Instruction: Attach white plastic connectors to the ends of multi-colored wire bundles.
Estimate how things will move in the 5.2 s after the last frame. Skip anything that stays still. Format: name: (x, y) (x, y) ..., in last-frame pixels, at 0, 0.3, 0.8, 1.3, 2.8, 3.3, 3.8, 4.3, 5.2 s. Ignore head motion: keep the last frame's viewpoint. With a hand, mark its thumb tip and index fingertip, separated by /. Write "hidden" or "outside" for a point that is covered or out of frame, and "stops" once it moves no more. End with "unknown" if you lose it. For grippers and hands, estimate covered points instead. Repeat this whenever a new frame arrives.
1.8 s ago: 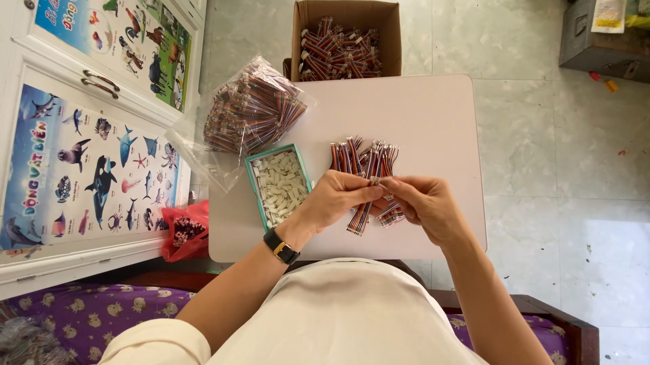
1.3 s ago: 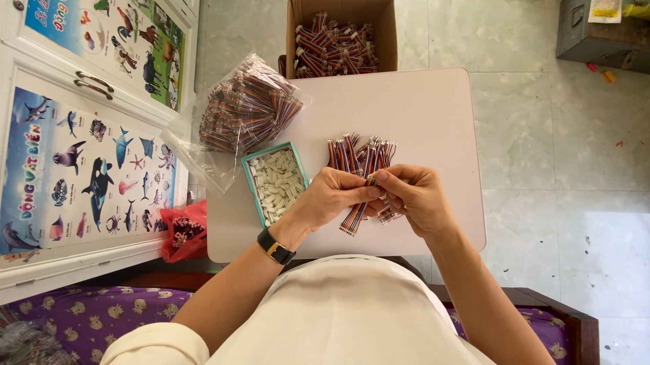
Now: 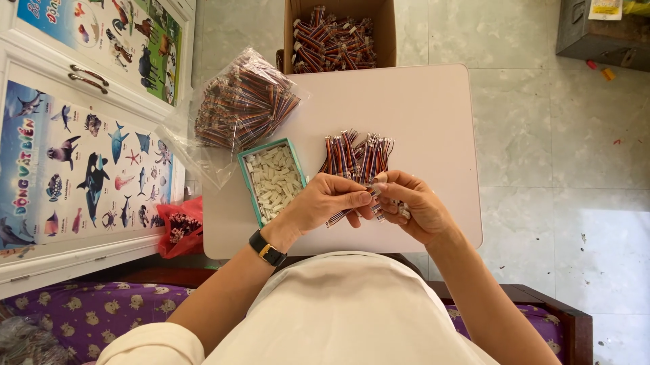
multi-colored wire bundle: (345, 210) (340, 205) (350, 204) (336, 209) (334, 206) (337, 203) (348, 191) (358, 195) (362, 184)
handful of white plastic connectors: (402, 210) (402, 211) (400, 211) (407, 214) (408, 213) (410, 212) (404, 190) (404, 207) hidden
left hand: (367, 198)/(373, 201) (361, 190)/(366, 195) (374, 214)/(374, 219) (365, 205)/(366, 207) (367, 203)/(366, 206) (369, 200)/(368, 203) (374, 191)/(374, 201) (371, 184)/(373, 192) (370, 191)/(369, 205)

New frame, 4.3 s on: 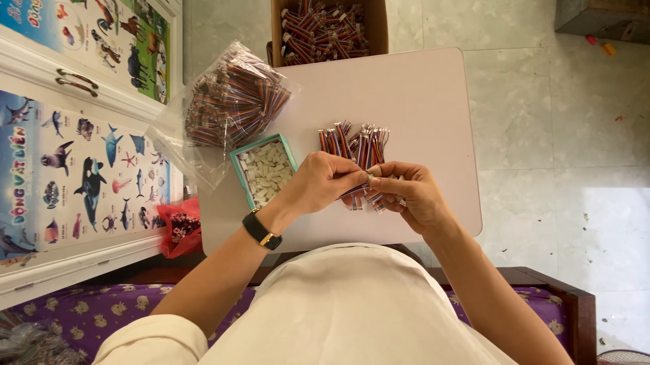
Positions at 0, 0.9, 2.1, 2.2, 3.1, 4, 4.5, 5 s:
multi-colored wire bundle: (352, 190) (356, 179) (424, 190) stops
multi-colored wire bundle: hidden hidden (347, 170) (352, 177) (341, 204) (344, 210) (334, 212) (335, 209)
handful of white plastic connectors: (399, 200) hidden hidden hidden (403, 203) (402, 207) (413, 209) (411, 207)
left hand: (364, 178)/(367, 186) (365, 185)/(364, 199) (348, 159)/(356, 157) (349, 155)/(359, 154) (364, 190)/(369, 191) (367, 192)/(373, 189) (367, 207)/(367, 209) (366, 204)/(367, 204)
right hand: (372, 181)/(374, 172) (376, 180)/(377, 175) (355, 198)/(353, 199) (359, 204)/(356, 203) (388, 168)/(379, 171) (379, 191)/(374, 173) (385, 195)/(380, 185) (385, 193)/(377, 182)

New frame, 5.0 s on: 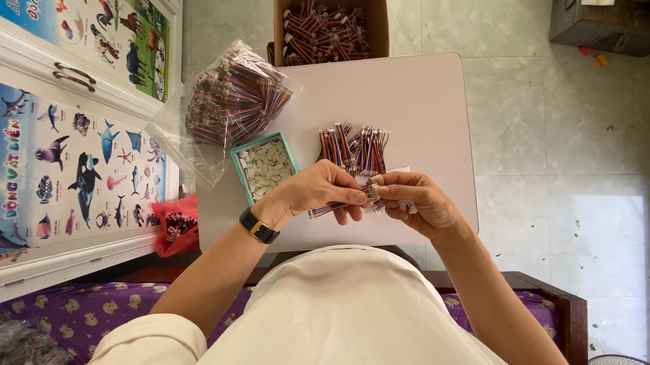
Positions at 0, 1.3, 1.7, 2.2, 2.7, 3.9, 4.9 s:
multi-colored wire bundle: (333, 206) (332, 205) (346, 195) (359, 192) (363, 189) hidden hidden
handful of white plastic connectors: (408, 206) (399, 189) (394, 189) (397, 191) (402, 192) hidden hidden
left hand: (364, 201)/(365, 201) (363, 204)/(363, 203) (365, 196)/(364, 206) (368, 198)/(366, 211) (367, 193)/(365, 207) (373, 163)/(361, 159) (366, 173)/(373, 177)
right hand: (382, 191)/(375, 180) (375, 194)/(373, 187) (369, 192)/(371, 186) (372, 192)/(374, 186) (377, 193)/(376, 187) (368, 170)/(364, 175) (370, 149)/(365, 157)

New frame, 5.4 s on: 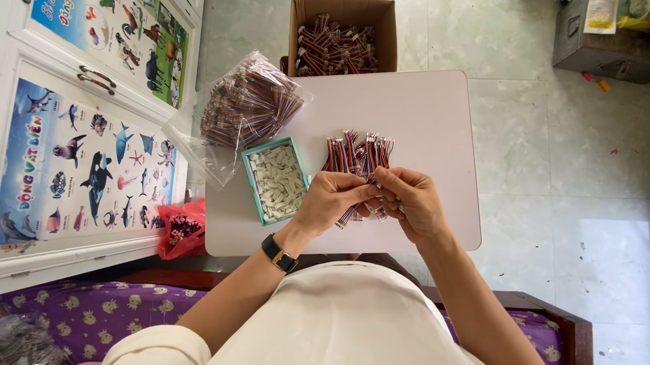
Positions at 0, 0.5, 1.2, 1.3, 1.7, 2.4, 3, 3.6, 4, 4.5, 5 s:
multi-colored wire bundle: (352, 208) (351, 211) (345, 210) (344, 212) (343, 208) (344, 212) (337, 211) (345, 206) (355, 196) (366, 189) (366, 193)
small white plastic connector: hidden hidden (369, 180) (367, 182) (382, 185) (372, 194) (377, 201) (375, 197) stops
left hand: (372, 190)/(376, 190) (371, 195)/(376, 196) (368, 193)/(373, 195) (368, 198)/(374, 201) (364, 192)/(371, 198) (372, 205)/(371, 215) (367, 208)/(367, 212) (372, 208)/(367, 211) (372, 205)/(367, 213) (367, 195)/(365, 208) (372, 202)/(374, 208)
right hand: (382, 169)/(377, 179) (382, 176)/(379, 183) (379, 178)/(370, 182) (375, 181)/(367, 181) (393, 188)/(378, 171) (379, 199)/(371, 191) (385, 201)/(379, 189) (380, 200)/(378, 192) (376, 200)/(377, 193) (378, 195)/(379, 189) (376, 201)/(377, 194)

